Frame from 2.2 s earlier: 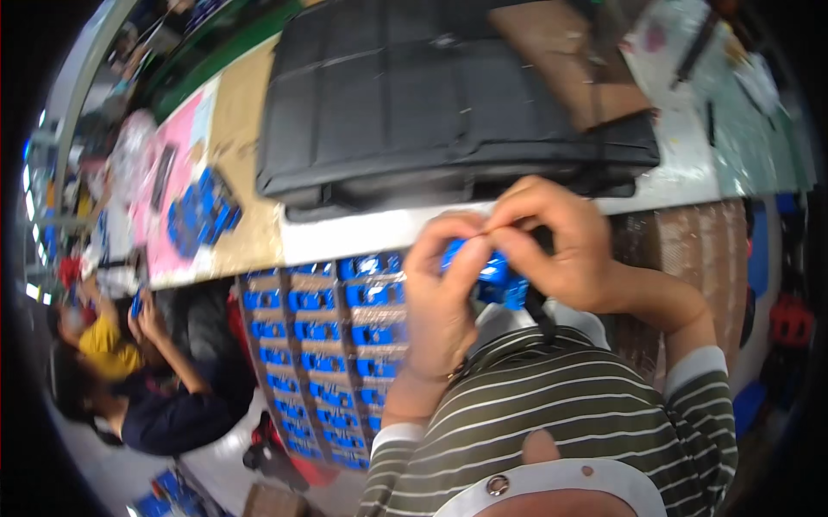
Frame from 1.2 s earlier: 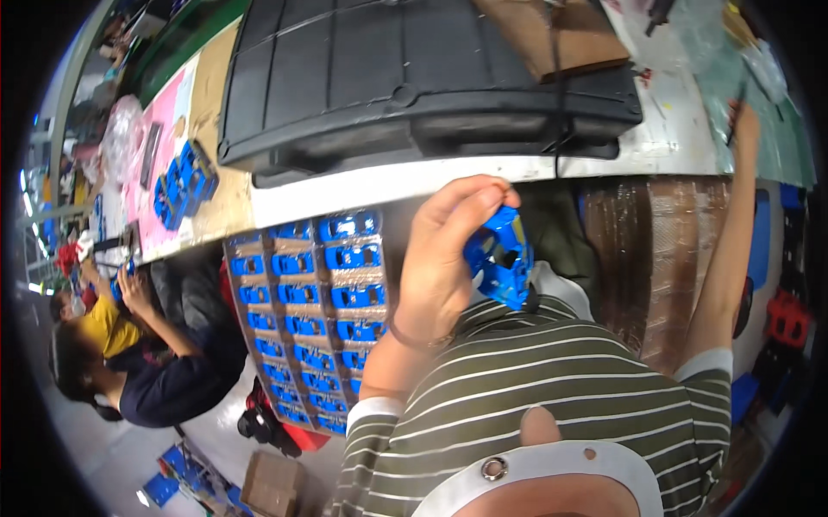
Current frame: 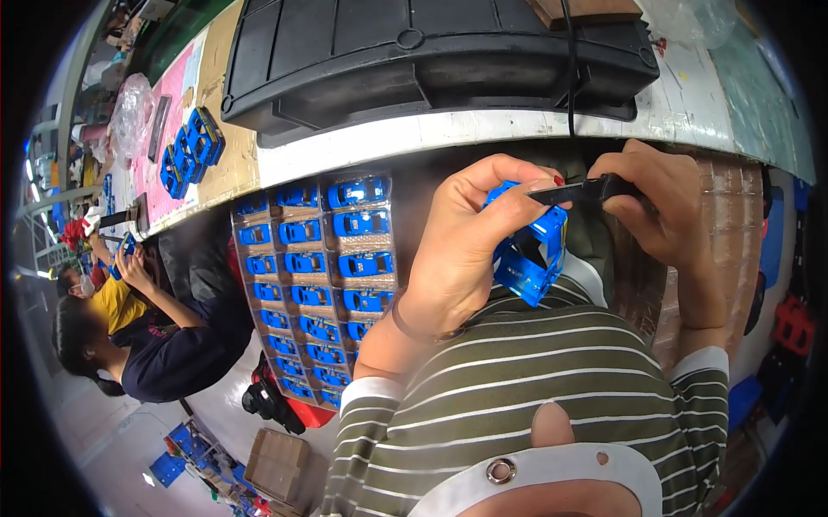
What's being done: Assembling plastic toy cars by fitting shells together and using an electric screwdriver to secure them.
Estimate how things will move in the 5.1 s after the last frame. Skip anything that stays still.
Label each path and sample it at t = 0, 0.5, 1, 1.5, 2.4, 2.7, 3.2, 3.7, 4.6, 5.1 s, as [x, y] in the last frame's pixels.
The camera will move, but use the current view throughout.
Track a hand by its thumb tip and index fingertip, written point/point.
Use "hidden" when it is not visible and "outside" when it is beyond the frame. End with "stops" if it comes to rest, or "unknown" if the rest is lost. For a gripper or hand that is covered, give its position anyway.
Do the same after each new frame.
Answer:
blue toy car shell: [530, 248] [526, 249] [524, 232] [599, 219] [605, 190] [607, 203] [591, 206] [601, 183] [694, 128] [697, 75]
slim black hand tool: [589, 190] [643, 163] [752, 147] [747, 96] [734, 112] stops
small red taillight piece: [559, 181] [557, 191] hidden hidden [650, 185] [640, 201] [634, 188] [627, 175] hidden hidden
left hand: [541, 202]/[545, 181] [544, 200]/[543, 201] [513, 177]/[516, 175] [602, 162]/[605, 161] [631, 195]/[617, 162] [631, 224]/[619, 173] [621, 225]/[607, 181] [637, 217]/[622, 152] [618, 10]/[647, 55] outside/[643, 23]
right hand: [600, 203]/[608, 171] [637, 168]/[639, 145] [731, 157]/[734, 139] [736, 87]/[742, 81] [660, 188]/[655, 173] [652, 199]/[640, 187] [624, 195]/[622, 186] [604, 217]/[625, 150] [696, 60]/[660, 56] [688, 15]/[659, 24]

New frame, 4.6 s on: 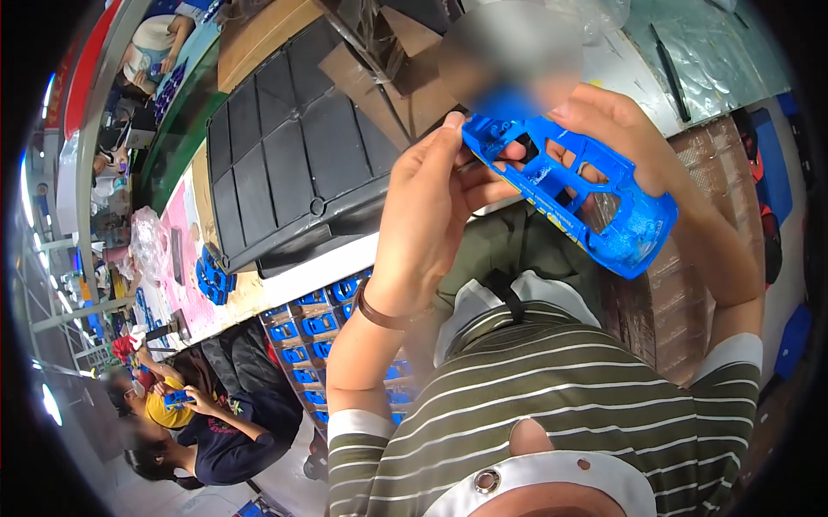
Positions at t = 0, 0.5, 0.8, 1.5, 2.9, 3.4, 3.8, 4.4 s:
blue toy car shell: [569, 184] [559, 120] [559, 107] [565, 112] [565, 114] [565, 118] [564, 119] [560, 122]
left hand: [447, 112]/[502, 130] [434, 79]/[490, 93] [424, 70]/[484, 88] [414, 66]/[482, 84] [405, 74]/[477, 88] [408, 74]/[476, 86] [408, 74]/[477, 85] [404, 67]/[473, 79]
right hand: [550, 108]/[523, 114] [523, 58]/[507, 83] [507, 30]/[516, 72] [509, 30]/[505, 69] [505, 15]/[492, 69] [507, 17]/[491, 68] stops

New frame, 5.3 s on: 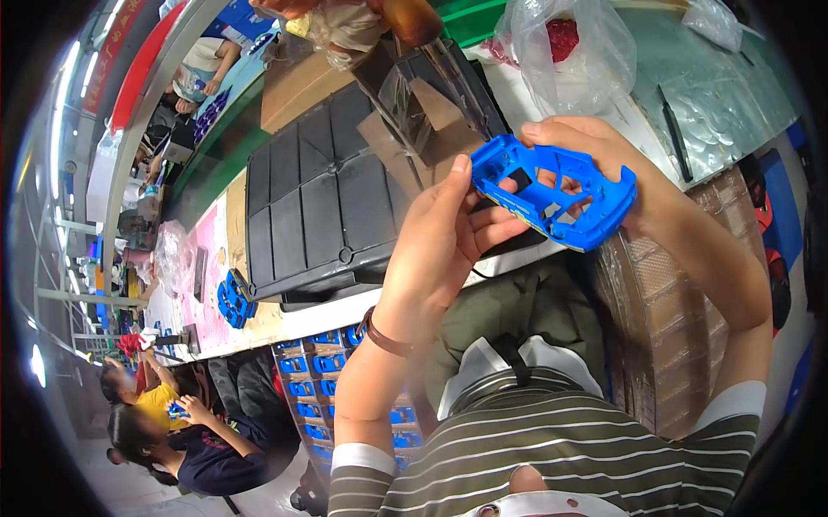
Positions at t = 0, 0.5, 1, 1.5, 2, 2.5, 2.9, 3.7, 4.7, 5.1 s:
blue toy car shell: [554, 190] [553, 194] [551, 195] [543, 203] [543, 204] [547, 206] [552, 196] [189, 359] hidden hidden
cardboard sheet with clear plastic tray: [692, 310] [692, 310] [692, 310] [692, 310] [692, 310] [692, 310] [692, 310] [692, 310] [707, 314] [724, 325]
left hand: [458, 156]/[503, 166] [431, 149]/[493, 158] [427, 151]/[487, 162] [423, 147]/[482, 163] [430, 146]/[486, 165] [424, 149]/[487, 168] [447, 152]/[496, 163] [211, 378]/[184, 366] [282, 403]/[278, 396] [365, 389]/[375, 383]
right hand: [535, 121]/[525, 152] [516, 110]/[508, 155] [511, 103]/[504, 146] [501, 105]/[503, 137] [504, 112]/[508, 143] [503, 107]/[512, 134] [513, 120]/[517, 155] [595, 287]/[586, 265] [674, 319]/[694, 299] [707, 342]/[727, 317]

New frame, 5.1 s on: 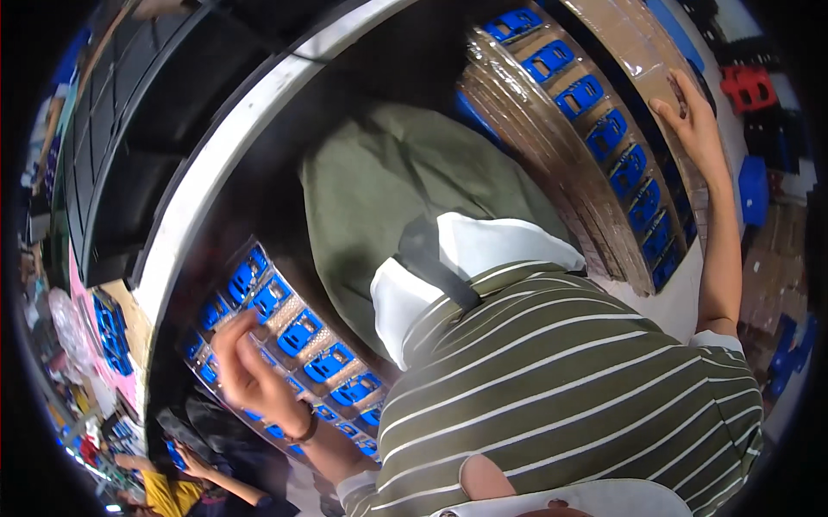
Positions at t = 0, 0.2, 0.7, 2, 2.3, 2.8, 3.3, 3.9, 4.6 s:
cardboard sheet with clear plastic tray: [666, 84] [671, 104] [675, 91] [681, 106] [680, 99] [673, 92] [666, 100] [665, 101] [674, 91]
blue toy car shell: [549, 59] [549, 59] [553, 61] [543, 59] [537, 63] [532, 62] [501, 104] [498, 102] [551, 54]
left hand: [243, 336]/[250, 319] [445, 181]/[450, 167] [552, 75]/[532, 54] [558, 33]/[544, 48] [553, 30]/[543, 52] [534, 56]/[512, 55] [464, 130]/[460, 86] [460, 126]/[459, 82] [554, 68]/[536, 45]
right hand: [658, 99]/[667, 68] [641, 118]/[648, 91] [668, 131]/[676, 97] [682, 139]/[693, 110] [686, 141]/[697, 114] [686, 139]/[694, 112] [679, 142]/[686, 114] [678, 147]/[685, 117] [681, 149]/[686, 117]

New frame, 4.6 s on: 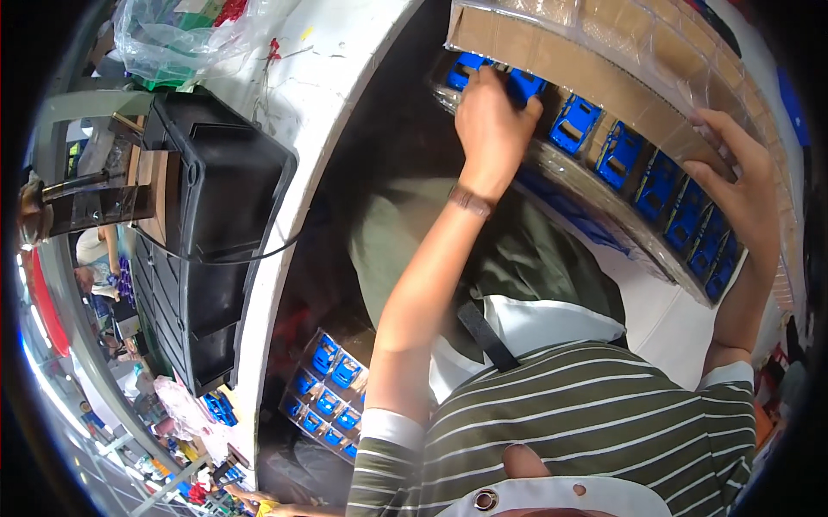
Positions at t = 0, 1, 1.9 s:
cardboard sheet with clear plastic tray: [673, 84] [633, 102] [614, 105]
left hand: [531, 102]/[500, 84] [430, 148]/[424, 146] [439, 197]/[426, 190]
right hand: [699, 166]/[697, 119] [643, 173]/[644, 140] [588, 147]/[584, 117]

